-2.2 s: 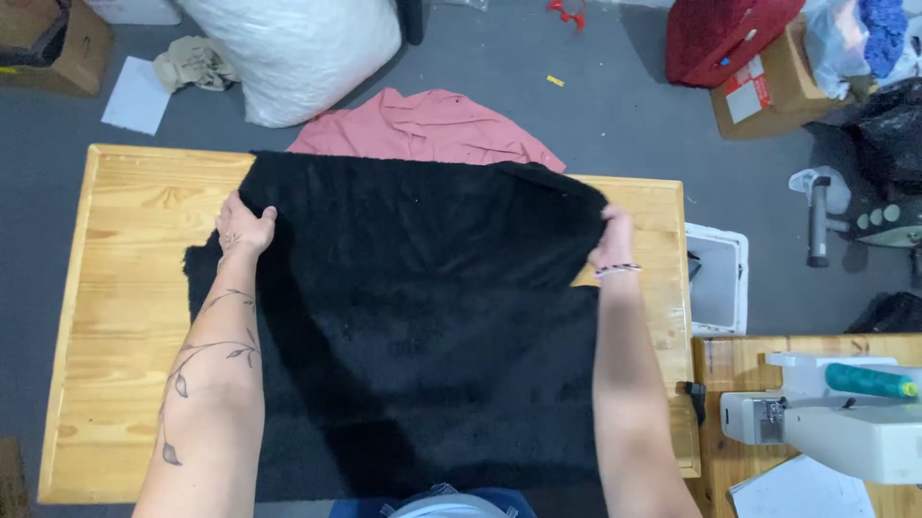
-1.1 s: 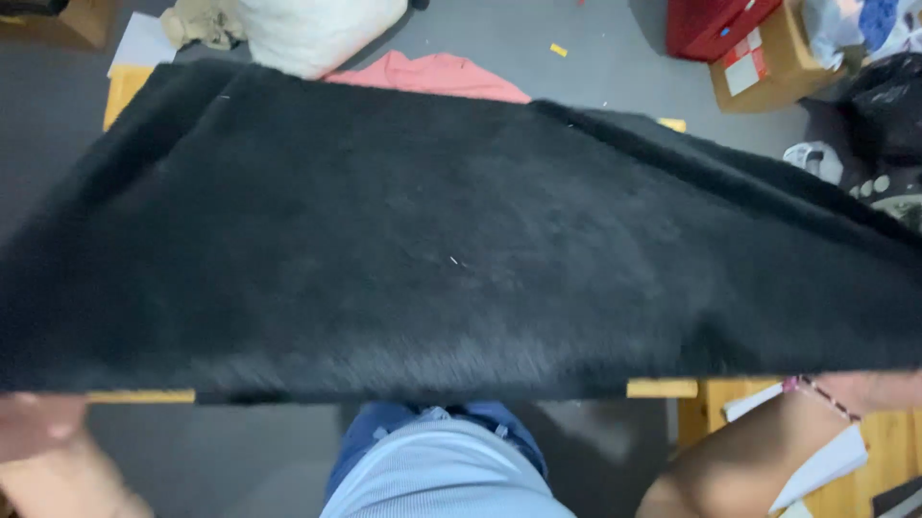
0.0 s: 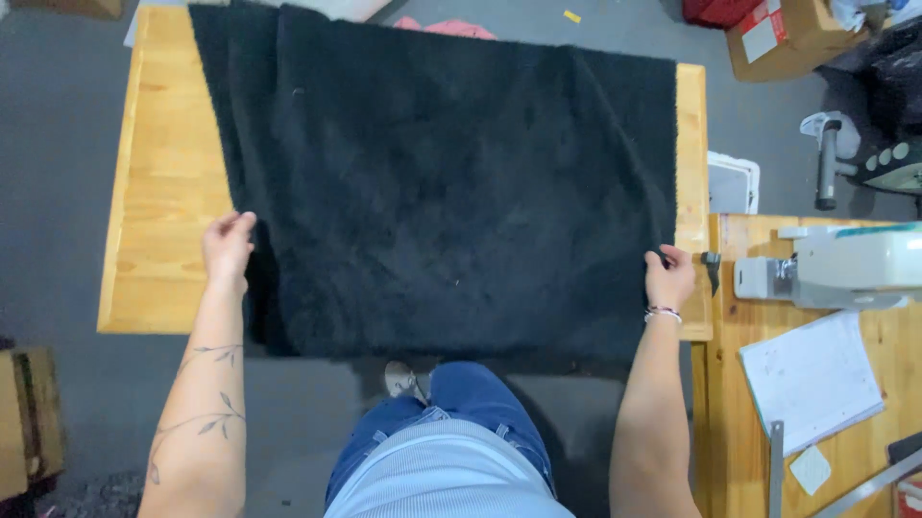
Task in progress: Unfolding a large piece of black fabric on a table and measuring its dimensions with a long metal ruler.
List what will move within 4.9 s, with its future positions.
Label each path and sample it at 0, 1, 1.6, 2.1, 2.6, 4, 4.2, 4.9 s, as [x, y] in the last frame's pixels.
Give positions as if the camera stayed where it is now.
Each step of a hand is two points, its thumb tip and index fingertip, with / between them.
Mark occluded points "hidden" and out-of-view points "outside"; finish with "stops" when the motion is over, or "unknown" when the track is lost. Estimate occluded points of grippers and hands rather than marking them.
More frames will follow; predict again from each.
large black plush fabric: [454, 201] [466, 149] [450, 140] [431, 144] [367, 139] [376, 151] stops
left hand: [253, 213]/[238, 218] [318, 157]/[327, 150] [233, 83]/[246, 74] unknown
right hand: [648, 253]/[661, 248] [367, 204]/[360, 187] [373, 226]/[382, 229] [412, 216]/[419, 222] [434, 238]/[431, 227] [575, 229]/[637, 248] [540, 220]/[607, 227] [498, 298]/[516, 272]

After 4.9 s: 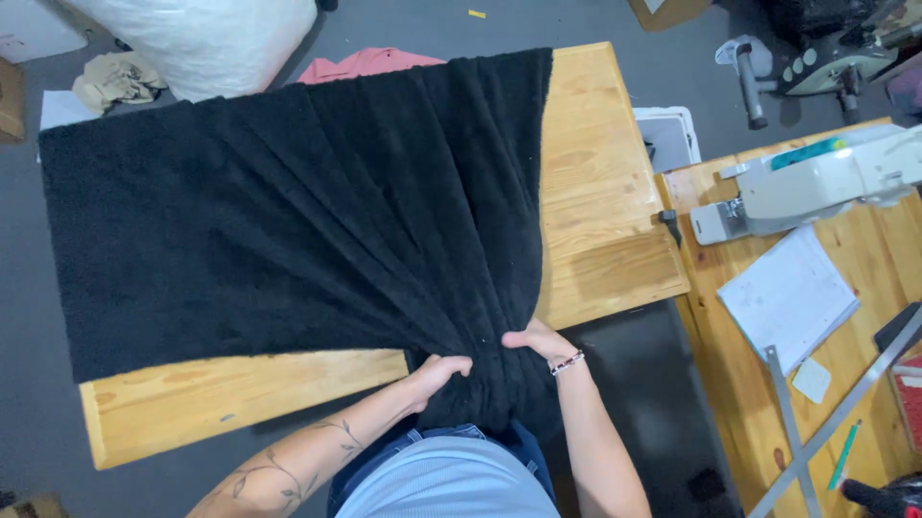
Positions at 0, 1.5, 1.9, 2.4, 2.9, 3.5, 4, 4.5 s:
large black plush fabric: [331, 223] [582, 222] [572, 234] [474, 241] [514, 218] [651, 198] [658, 204] [601, 215]
left hand: [475, 372]/[474, 369] [864, 320]/[813, 347] [752, 369]/[734, 379] [394, 369]/[383, 370] [383, 326]/[359, 323] [663, 275]/[652, 262] [650, 277]/[659, 247] [487, 227]/[461, 209]
right hand: [493, 334]/[501, 299] [894, 320]/outside [793, 344]/[804, 339] [611, 367]/[609, 365] [477, 388]/[473, 346] [640, 305]/[662, 286] [698, 314]/[698, 303] [690, 291]/[695, 283]

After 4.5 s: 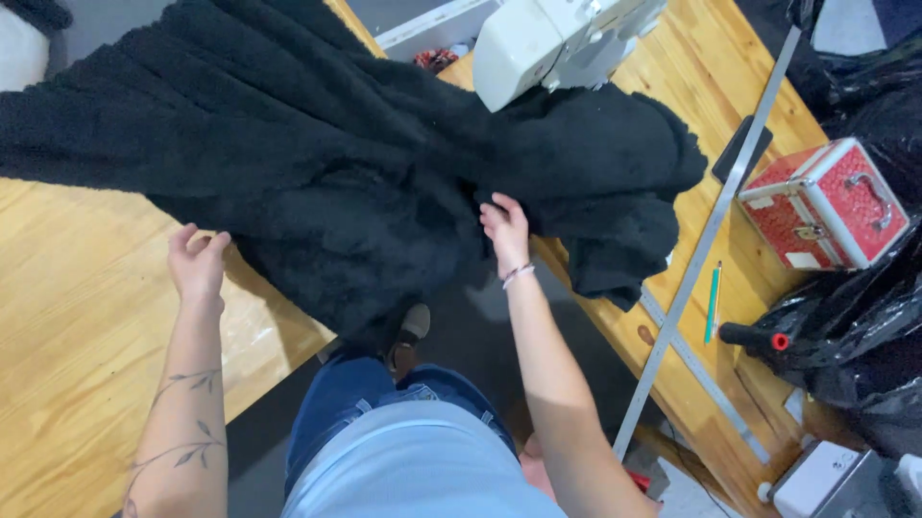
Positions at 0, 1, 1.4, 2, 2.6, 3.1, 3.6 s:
large black plush fabric: [353, 165] [340, 159] [336, 149] [355, 153] [332, 150] [295, 142] [252, 170]
left hand: [229, 232]/[192, 224] [60, 180]/[81, 202] outside outside [96, 71]/[92, 89] outside/[3, 6] outside
right hand: [489, 207]/[495, 195] [506, 240]/[505, 234] [443, 247]/[468, 226] [505, 236]/[521, 230] [353, 293]/[380, 291] [346, 339]/[380, 276] [456, 272]/[475, 266]

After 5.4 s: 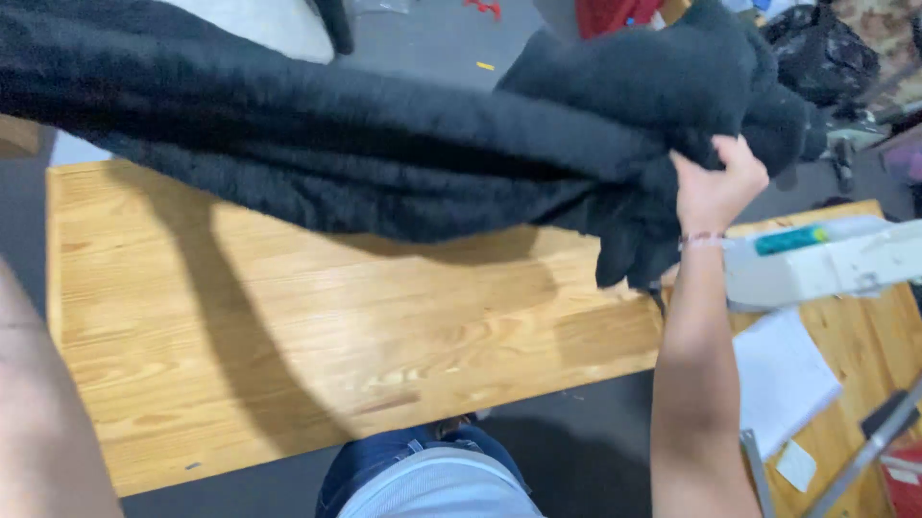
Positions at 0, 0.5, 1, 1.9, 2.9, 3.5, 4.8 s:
large black plush fabric: [432, 151] [281, 185] [302, 286] [327, 301] [331, 279] [403, 248] [436, 258]
right hand: [674, 150]/[698, 150] [498, 73]/[512, 54] [665, 277]/[680, 267] [613, 382]/[626, 379] [519, 160]/[548, 156] [621, 130]/[629, 127] [645, 182]/[653, 191]

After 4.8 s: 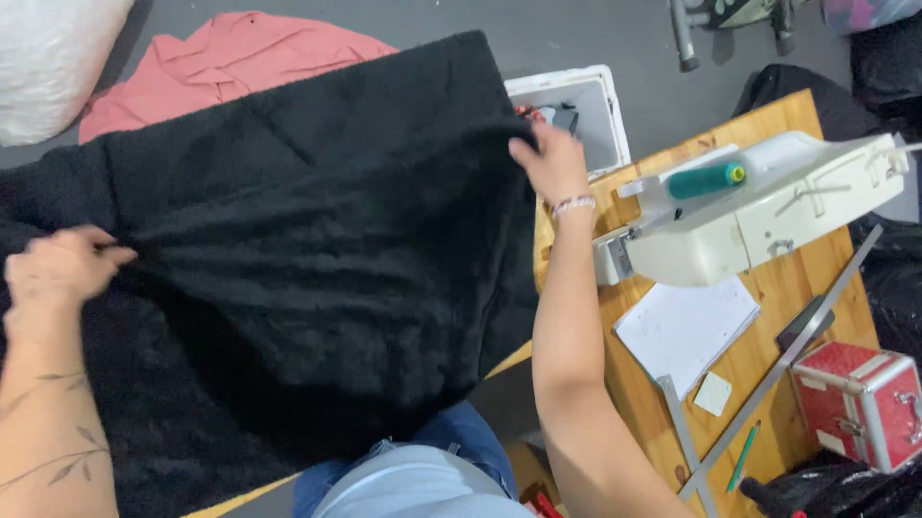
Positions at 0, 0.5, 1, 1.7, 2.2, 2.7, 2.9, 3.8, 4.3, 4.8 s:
large black plush fabric: [288, 273] [259, 258] [241, 289] [280, 281] [303, 257] [320, 245] [314, 240] [256, 288] [256, 288] [264, 272]
left hand: [130, 249]/[110, 241] [153, 308]/[133, 285] [337, 434]/[342, 410] [303, 451]/[323, 432] [471, 196]/[468, 184] [499, 100]/[495, 91] [491, 115]/[489, 98] [228, 396]/[226, 383] outside outside
right hand: [513, 143]/[525, 152] [537, 259]/[547, 251] [556, 311]/[554, 311] [552, 331]/[565, 335] [563, 333]/[564, 332] [564, 341]/[573, 347] [569, 335]/[577, 332] [519, 287]/[524, 271] [189, 434]/[183, 410] [76, 510]/[77, 482]

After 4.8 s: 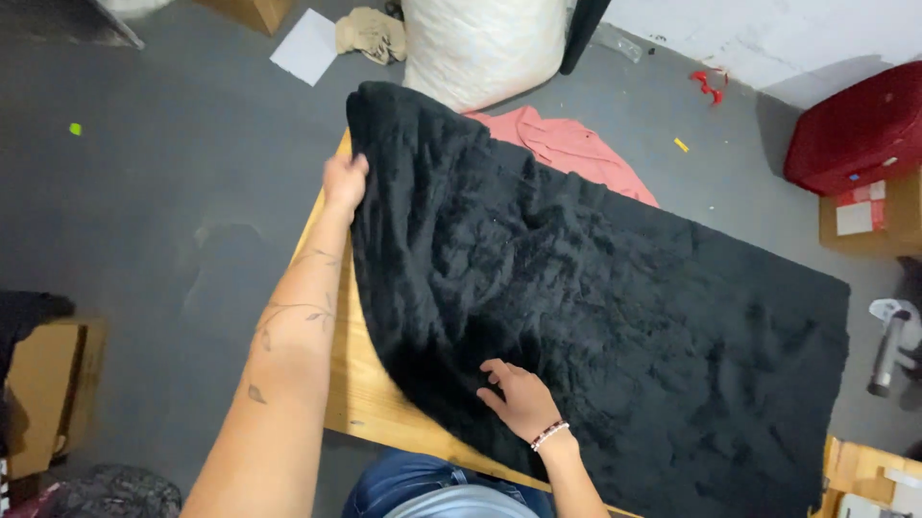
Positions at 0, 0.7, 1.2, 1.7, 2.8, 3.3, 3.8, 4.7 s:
large black plush fabric: [576, 309] [542, 299] [511, 296] [532, 306] [514, 318] [515, 309] [522, 303] [526, 295]
left hand: [358, 156]/[353, 169] [260, 264]/[278, 259] [243, 341]/[242, 305] [251, 387]/[263, 352] unknown
right hand: [481, 392]/[481, 372] [501, 395]/[501, 381] [475, 416]/[477, 384] [486, 410]/[487, 396] [357, 87]/[356, 76] [340, 96]/[337, 80] [367, 151]/[362, 138] [329, 164]/[344, 150]

